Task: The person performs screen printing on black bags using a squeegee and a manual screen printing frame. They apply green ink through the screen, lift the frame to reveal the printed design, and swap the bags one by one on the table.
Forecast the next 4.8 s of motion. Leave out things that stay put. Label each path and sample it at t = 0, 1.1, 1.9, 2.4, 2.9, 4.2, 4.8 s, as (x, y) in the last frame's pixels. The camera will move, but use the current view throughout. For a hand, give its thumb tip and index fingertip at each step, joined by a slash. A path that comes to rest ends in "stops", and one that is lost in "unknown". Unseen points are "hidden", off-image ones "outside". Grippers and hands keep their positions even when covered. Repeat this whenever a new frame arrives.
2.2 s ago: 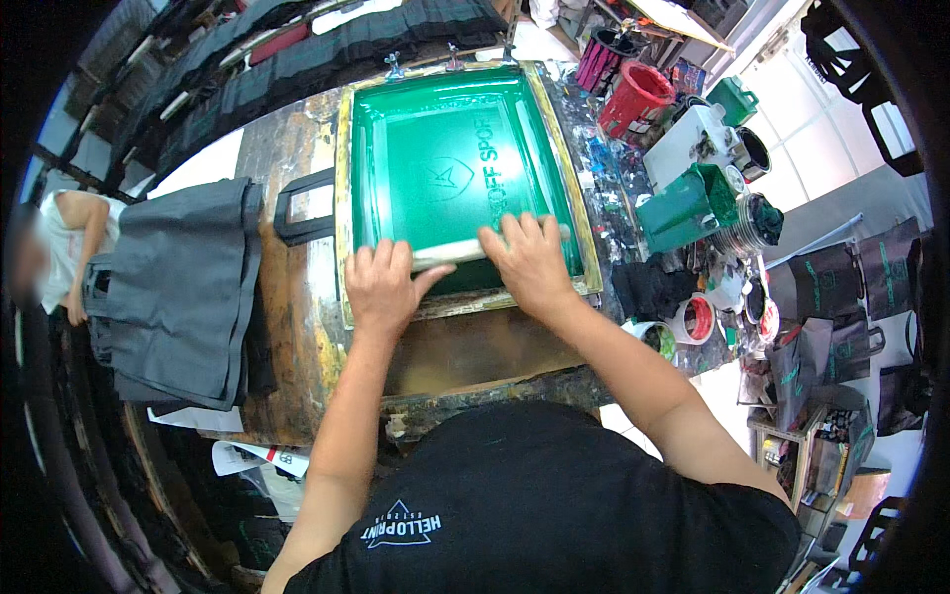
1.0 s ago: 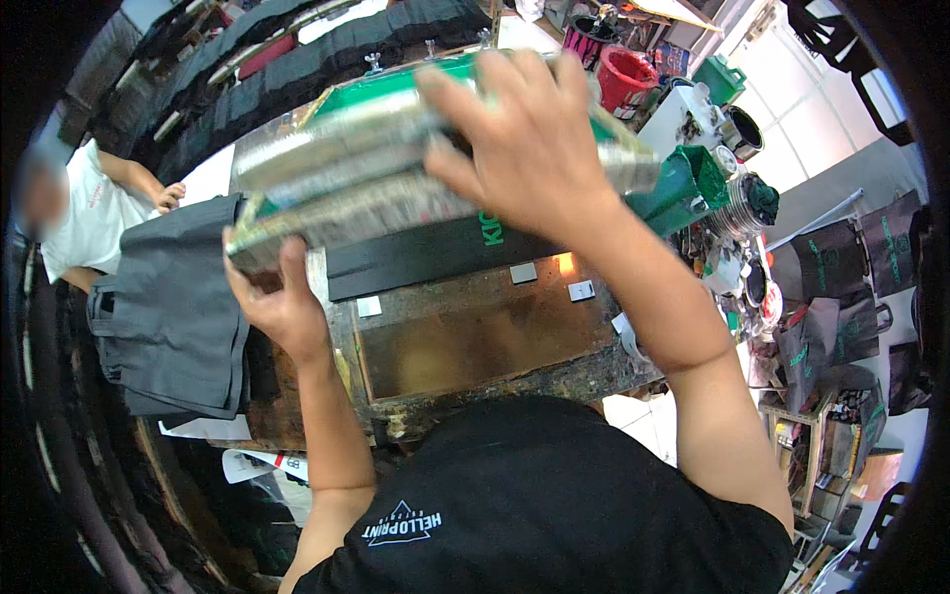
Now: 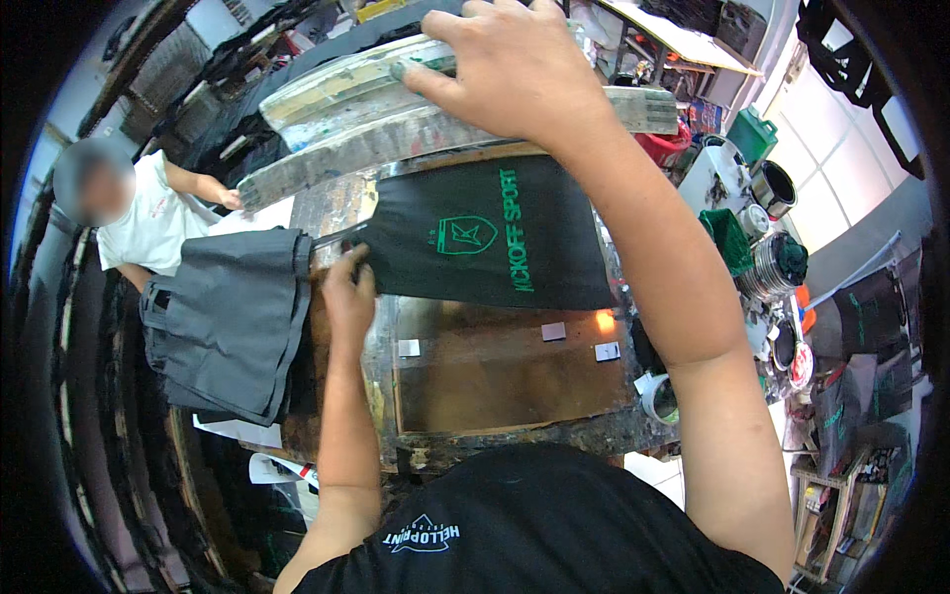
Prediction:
wooden squeegee: (401, 77) (390, 76) (398, 75) (393, 80) (391, 69) (445, 241) (473, 296)
screen printing frame with green ink: (445, 131) (425, 128) (432, 124) (439, 122) (443, 118) (461, 216) (479, 240)
black tote bag: (482, 235) (209, 243) (209, 243) hidden hidden hidden hidden
black tote bag: (230, 324) (230, 324) (224, 319) (404, 272) (450, 255) (345, 258) (345, 258)
left hand: (364, 268)/(363, 247) (250, 401)/(226, 386) (215, 355)/(213, 341) (511, 304)/(487, 277) (519, 362)/(495, 303) (382, 308)/(353, 282) (434, 367)/(375, 331)
right hand: (411, 62)/(455, 34) (436, 69)/(456, 26) (425, 70)/(463, 38) (428, 63)/(460, 24) (398, 40)/(459, 28) (499, 251)/(491, 205) (534, 312)/(514, 268)

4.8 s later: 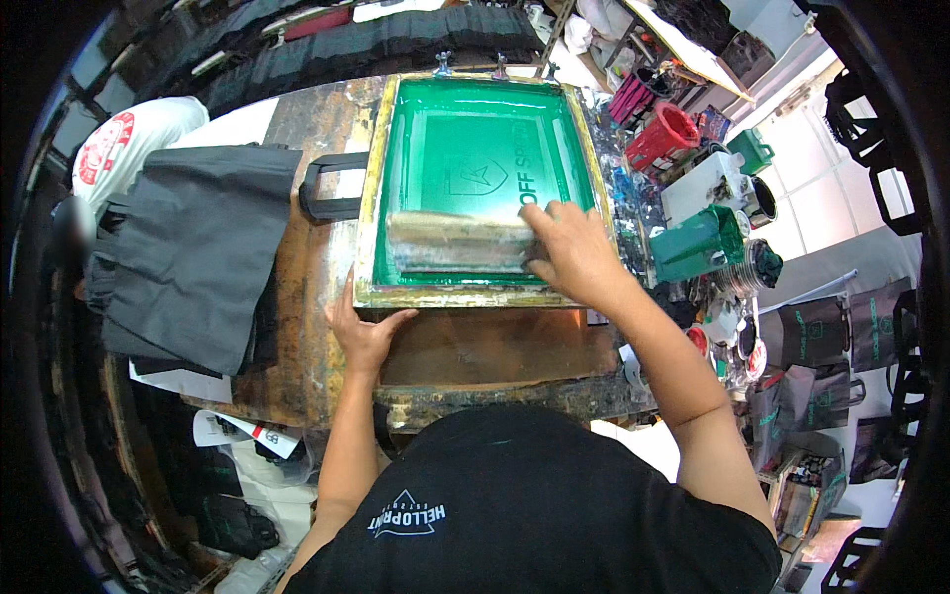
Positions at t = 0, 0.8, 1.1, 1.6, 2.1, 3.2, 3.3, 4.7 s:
wooden squeegee: (478, 241) (462, 111) (465, 88) (467, 89) (473, 100) (479, 269) (476, 270) (493, 6)
screen printing frame with green ink: (482, 186) (484, 205) (486, 192) (499, 181) (499, 181) (499, 181) (499, 181) (491, 74)
black tote bag: (330, 187) (330, 187) (330, 187) (330, 187) (330, 187) (330, 187) (330, 187) (472, 199)
left hand: (413, 315)/(353, 270) (409, 337)/(348, 288) (407, 333)/(350, 294) (440, 128)/(407, 88) (464, 103)/(430, 91) (451, 302)/(415, 246) (445, 309)/(406, 252) (381, 270)/(334, 249)
right hand: (538, 265)/(528, 217) (503, 124)/(491, 89) (496, 99)/(488, 66) (507, 92)/(492, 73) (506, 102)/(495, 87) (512, 276)/(502, 250) (510, 281)/(504, 253) (520, 14)/(566, 5)

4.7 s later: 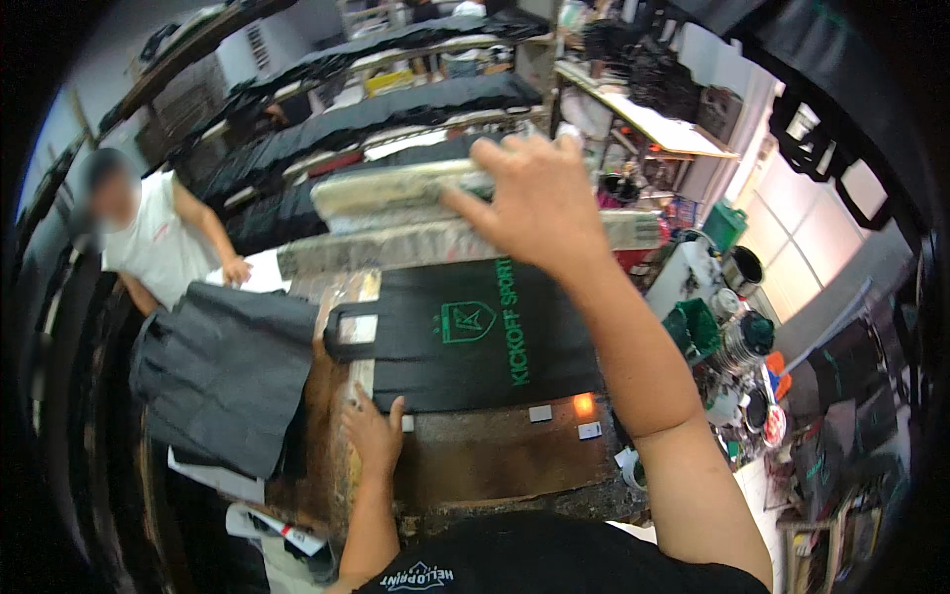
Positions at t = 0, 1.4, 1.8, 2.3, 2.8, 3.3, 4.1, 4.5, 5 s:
wooden squeegee: (430, 190) (428, 163) (430, 165) (434, 154) (452, 150) (452, 151) (426, 170) (413, 168) (411, 206)
screen printing frame with green ink: (453, 238) (446, 209) (447, 211) (446, 204) (451, 205) (451, 205) (453, 215) (468, 212) (464, 226)
black tote bag: (475, 334) (274, 403) (250, 394) (188, 286) (188, 286) (188, 286) hidden hidden hidden
black tote bag: (226, 379) (226, 379) (226, 379) (226, 379) (231, 377) (286, 360) (397, 359) (475, 321) (478, 335)
left hand: (396, 402)/(355, 383) (134, 320)/(130, 298) (118, 340)/(109, 322) (248, 460)/(215, 442) (272, 433)/(268, 427) (389, 399)/(388, 397) (475, 388)/(442, 339) (545, 358)/(516, 306) (550, 389)/(527, 341)
right hand: (450, 195)/(492, 168) (457, 158)/(495, 133) (463, 161)/(499, 133) (470, 151)/(503, 129) (490, 147)/(510, 114) (491, 145)/(508, 116) (439, 151)/(501, 154) (436, 147)/(494, 149) (436, 155)/(499, 167)

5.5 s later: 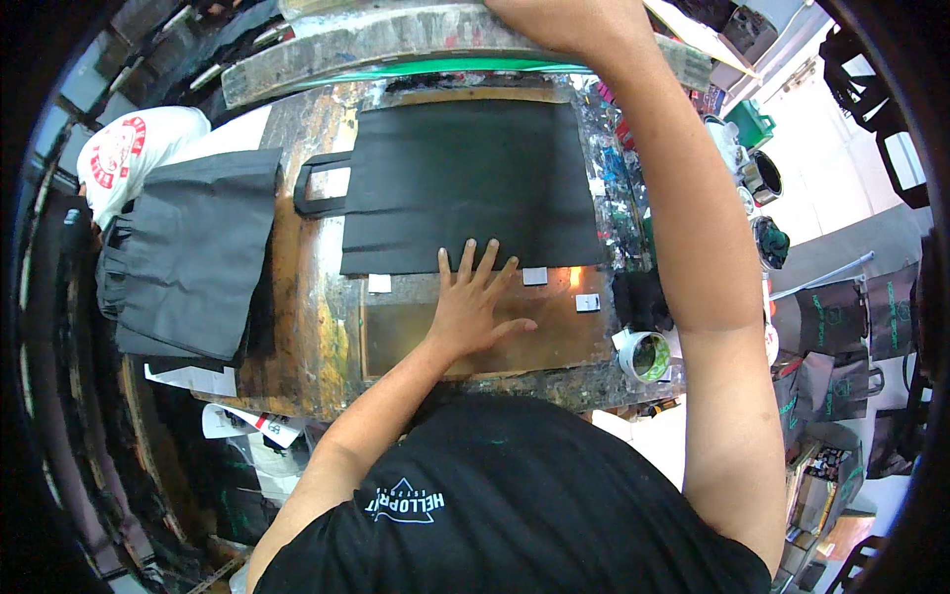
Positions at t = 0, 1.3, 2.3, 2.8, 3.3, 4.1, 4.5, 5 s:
wooden squeegee: (401, 4) (456, 234) (455, 79) (456, 76) (448, 75) (458, 127) (460, 211) (463, 250)
screen printing frame with green ink: (453, 42) (472, 177) (476, 190) (473, 187) (474, 178) stops
black tote bag: (468, 186) (320, 182) stops
left hand: (529, 320)/(510, 256) (400, 306)/(343, 264) (394, 325)/(343, 288) (392, 317)/(334, 264) (439, 90)/(414, 60) (445, 135)/(408, 129) (447, 225)/(405, 214) (450, 275)/(414, 233)
right hand: outside (518, 255)/(507, 210) (486, 93)/(477, 62) (498, 89)/(486, 58) (492, 81)/(482, 67) (496, 131)/(488, 117) (502, 213)/(495, 201) (508, 259)/(501, 240)

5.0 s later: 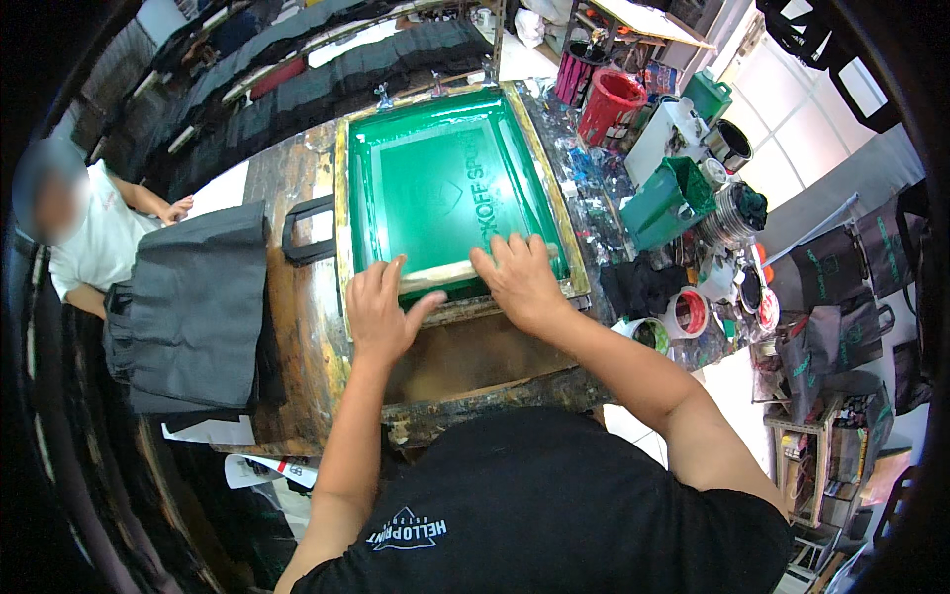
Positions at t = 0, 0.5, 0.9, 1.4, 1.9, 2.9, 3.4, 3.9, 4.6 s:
wooden squeegee: (450, 273) (465, 292) (450, 253) (394, 50) (383, 11) (360, 20) (370, 10) (367, 15) (378, 10)
screen printing frame with green ink: (450, 200) (452, 206) (447, 197) (424, 103) (412, 69) (401, 73) (398, 65) (391, 70) (387, 72)
black tote bag: (306, 232) (306, 232) (306, 232) (306, 232) (447, 209) (238, 291) (237, 322) stops
black tote bag: (190, 309) (190, 309) (190, 309) (190, 309) (190, 309) (190, 309) (190, 309) (191, 322) (218, 272)
left hand: (441, 299)/(400, 264) (390, 349)/(349, 321) (357, 323)/(311, 299) (303, 212)/(240, 204) (372, 297)/(339, 271) (130, 368)/(120, 357) (227, 421)/(216, 420) (248, 378)/(210, 361) (260, 313)/(248, 300)
right hand: (494, 274)/(484, 257) (492, 303)/(484, 277) (473, 273)/(478, 228) (389, 38)/(452, 24) outside (391, 4)/outside outside (418, 3)/outside (415, 6)/outside

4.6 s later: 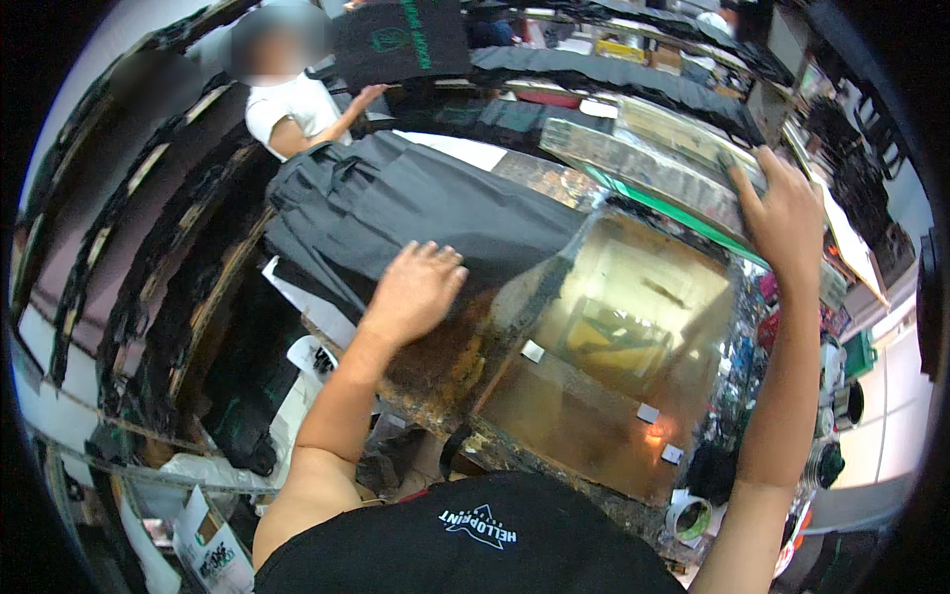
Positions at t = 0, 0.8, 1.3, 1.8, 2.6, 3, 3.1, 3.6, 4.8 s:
wooden squeegee: (705, 146) (674, 139) (672, 146) (704, 167) (623, 329) (608, 353) (614, 335) (647, 242) (656, 223)
screen printing frame with green ink: (671, 186) (702, 206) (704, 210) (693, 209) (638, 302) (636, 308) (634, 310) (628, 322) (636, 317)
black tote bag: (438, 215) (598, 298) (632, 317) (521, 243) stops
left hand: (460, 277)/(453, 258) (593, 425)/(607, 366) (626, 442)/(640, 382) (606, 308)/(577, 254) (535, 378)/(506, 318) (527, 384)/(506, 324) (528, 385)/(504, 326) (525, 393)/(501, 330) (654, 228)/(634, 197)
right hand: (732, 167)/(759, 162) (724, 135)/(754, 160) (716, 136)/(747, 170) (719, 171)/(751, 177) (661, 370)/(669, 330) (642, 389)/(648, 352) (648, 370)/(653, 335) (673, 272)/(676, 239) (680, 235)/(679, 222)

